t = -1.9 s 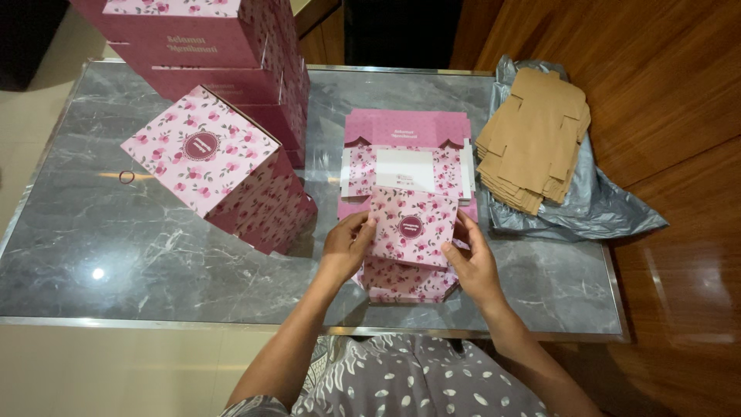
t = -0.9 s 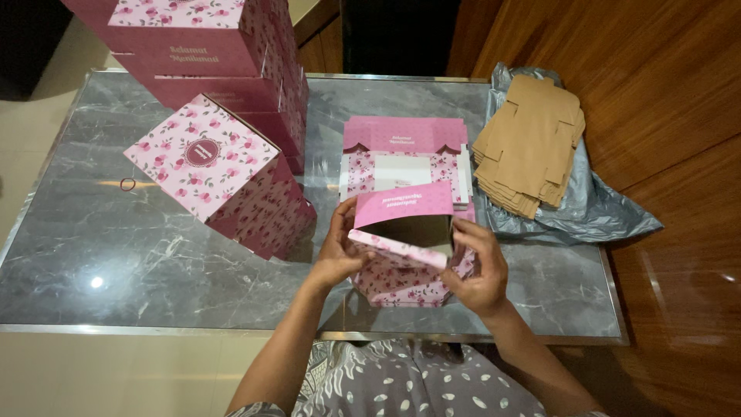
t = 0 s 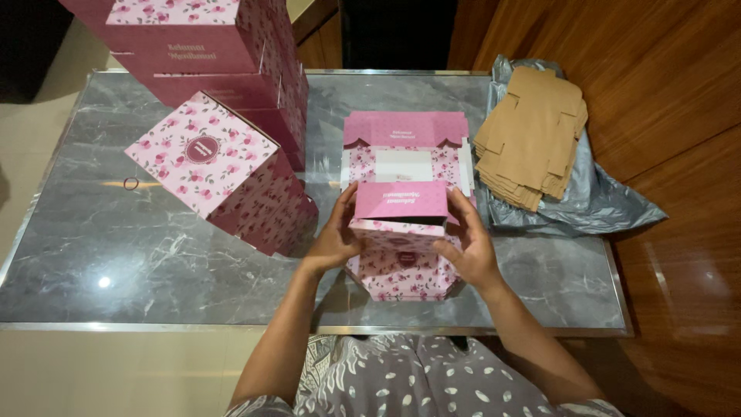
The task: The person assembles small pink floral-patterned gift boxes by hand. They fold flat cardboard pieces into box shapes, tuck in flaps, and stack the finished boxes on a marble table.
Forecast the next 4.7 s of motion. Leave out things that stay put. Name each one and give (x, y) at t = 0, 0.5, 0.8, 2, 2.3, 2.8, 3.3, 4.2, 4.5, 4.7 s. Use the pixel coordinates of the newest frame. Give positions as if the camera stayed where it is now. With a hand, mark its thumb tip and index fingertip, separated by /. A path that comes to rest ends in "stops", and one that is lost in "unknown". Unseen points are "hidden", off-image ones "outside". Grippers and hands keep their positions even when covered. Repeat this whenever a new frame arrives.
pink floral gift box: (401, 218) (406, 219) (407, 222) (209, 107) (144, 125) (167, 119) (194, 101) (109, 108) (30, 84) (23, 58)
stack of pink floral boxes: (233, 182) (233, 182) (233, 182) (233, 182) (233, 182) (233, 182) (249, 201) (181, 200) (134, 176) (127, 153)
left hand: (364, 244)/(354, 182) (374, 222)/(360, 181) (374, 220)/(362, 188) (155, 190)/(60, 119) (82, 150)/(13, 106) (124, 220)/(98, 188) (202, 225)/(185, 207) (179, 241)/(162, 232) (121, 210)/(106, 212) (114, 187)/(97, 203)
right hand: (436, 245)/(455, 190) (444, 230)/(451, 195) (447, 228)/(451, 196) (334, 145)/(324, 105) (247, 161)/(237, 115) (285, 118)/(260, 102) (275, 152)/(254, 155) (247, 185)/(233, 180) (212, 179)/(205, 165) (239, 178)/(230, 165)

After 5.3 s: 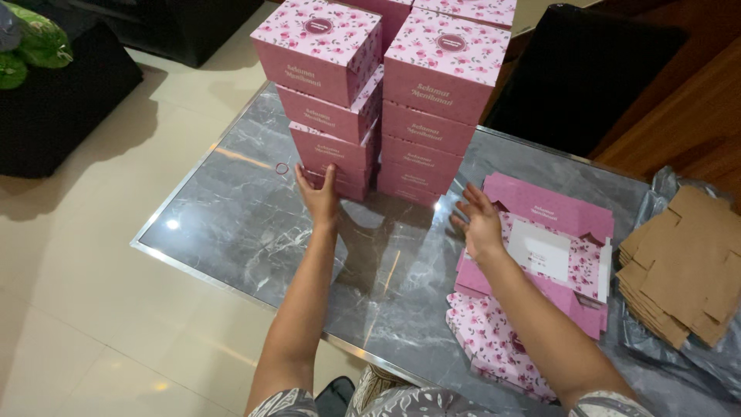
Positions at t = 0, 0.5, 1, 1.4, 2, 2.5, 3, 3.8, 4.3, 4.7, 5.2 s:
pink floral gift box: (317, 49) (329, 37) (332, 36) (335, 35) (325, 79) stops
pink floral fold-up box blank: (534, 278) (534, 278) (534, 278) (534, 278) (534, 278) (534, 278) (530, 304) (547, 267) (547, 268) (541, 266) (538, 277)
left hand: (331, 165)/(295, 161) (347, 158)/(306, 154) (277, 83)/(261, 59) (277, 77)/(269, 49) (425, 243)/(404, 214) (457, 285)/(441, 257) (455, 304)/(441, 274) (535, 388)/(538, 356) (541, 367)/(537, 355) (538, 377)/(535, 355) (533, 392)/(542, 345)
right hand: (466, 205)/(471, 184) (442, 200)/(443, 178) (447, 198)/(456, 169) (448, 198)/(456, 167) (506, 345)/(507, 313) (514, 395)/(514, 370) (566, 395)/(555, 387) (574, 414)/(561, 391) outside/(548, 369) (584, 389)/(620, 359) (562, 394)/(595, 355)

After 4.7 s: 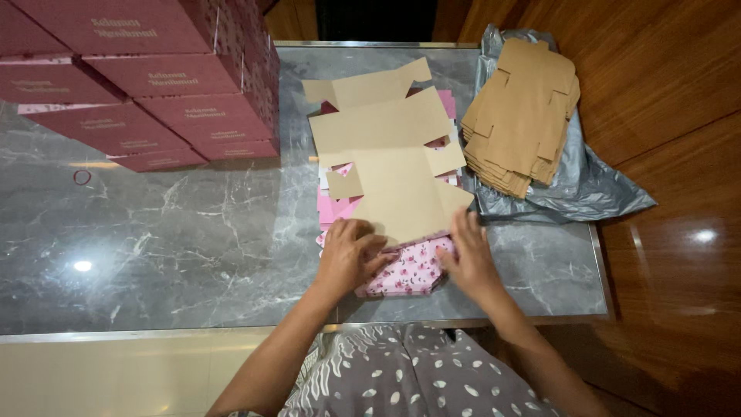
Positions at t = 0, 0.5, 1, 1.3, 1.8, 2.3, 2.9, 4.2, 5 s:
pink floral fold-up box blank: (389, 153) (383, 166) (380, 167) (377, 162) (392, 185) (408, 184) (403, 191) (396, 207) (396, 178)
left hand: (389, 259)/(382, 242) (386, 274)/(376, 233) (405, 279)/(409, 226) (365, 251)/(380, 215) (335, 246)/(342, 237) (353, 210)/(340, 184) (330, 241)/(336, 236) (332, 239)/(332, 238) (283, 182)/(281, 164)
right hand: (437, 248)/(458, 210) (409, 264)/(423, 220) (408, 259)/(410, 224) (439, 238)/(435, 216) (467, 244)/(467, 242) (410, 269)/(405, 249) (475, 230)/(474, 217) (435, 152)/(434, 144) (489, 177)/(490, 143)

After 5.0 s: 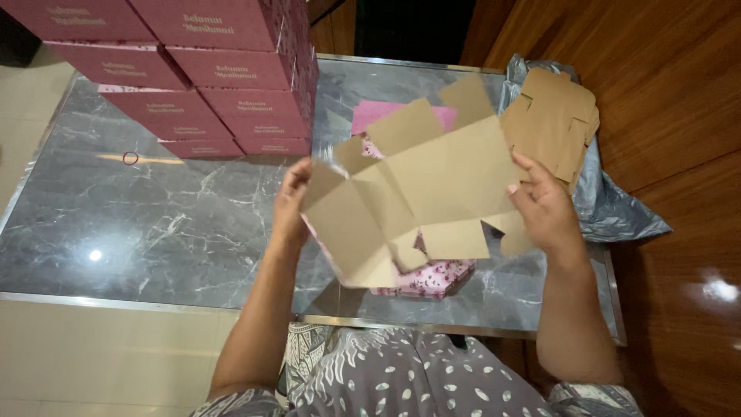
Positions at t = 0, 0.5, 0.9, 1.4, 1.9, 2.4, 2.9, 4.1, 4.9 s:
pink floral fold-up box blank: (417, 188) (409, 196) (406, 206) (401, 207) (399, 204) (405, 201) (400, 192) (400, 193) (390, 214)
left hand: (313, 181)/(312, 165) (384, 258)/(389, 237) (375, 268)/(388, 255) (399, 253)/(396, 238) (408, 246)/(410, 229) (393, 224)/(387, 205) (393, 213)/(387, 214) (398, 231)/(397, 235) (409, 209)/(420, 220)
right hand: (509, 190)/(512, 159) (472, 247)/(496, 214) (487, 224)/(491, 200) (457, 188)/(468, 152) (429, 228)/(423, 207) (453, 294)/(433, 285) (429, 253)/(431, 249) (477, 205)/(513, 181) (463, 246)/(463, 242)

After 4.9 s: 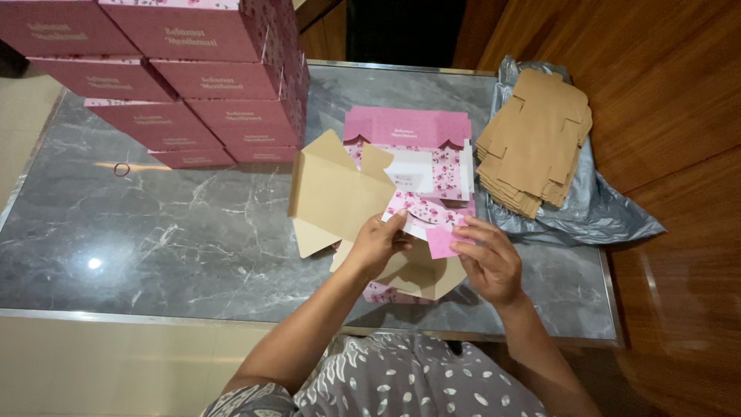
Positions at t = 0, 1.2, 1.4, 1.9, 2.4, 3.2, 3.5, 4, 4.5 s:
pink floral fold-up box blank: (382, 218) (448, 184) (448, 182) (448, 174) (433, 173) (444, 195) (419, 197) stops
left hand: (401, 212)/(412, 223) (415, 223)/(410, 218) (411, 223)/(404, 217) (417, 228)/(414, 220) (420, 237)/(418, 226) (404, 194)/(448, 204) (400, 200)/(426, 217) (404, 207)/(419, 231) (411, 216)/(430, 219)
right hand: (454, 248)/(454, 245) (474, 223)/(487, 218) (476, 225)/(478, 215) (451, 219)/(456, 213) (436, 229)/(433, 214) (432, 243)/(473, 211) (473, 232)/(446, 207) (452, 216)/(448, 206) (448, 216)/(453, 215)

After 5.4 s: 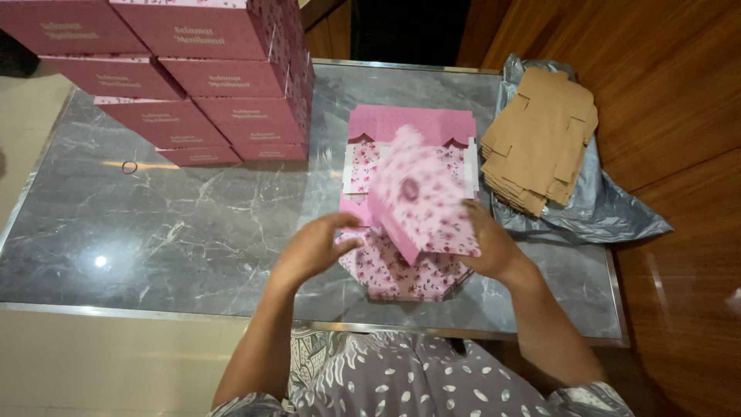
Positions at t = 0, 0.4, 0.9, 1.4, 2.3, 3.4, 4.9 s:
pink floral fold-up box blank: (421, 199) (417, 214) (412, 210) (409, 215) (413, 218) (428, 211) (312, 208)
left hand: (363, 247)/(359, 222) (380, 241)/(370, 183) (379, 212)/(355, 176) (372, 205)/(381, 203) (376, 206)/(374, 193) (401, 250)/(372, 179) (279, 220)/(276, 205)
right hand: (443, 250)/(444, 224) (455, 249)/(446, 233) (467, 228)/(473, 198) (453, 228)/(458, 201) (445, 228)/(454, 205) (471, 231)/(479, 203) (363, 206)/(365, 175)

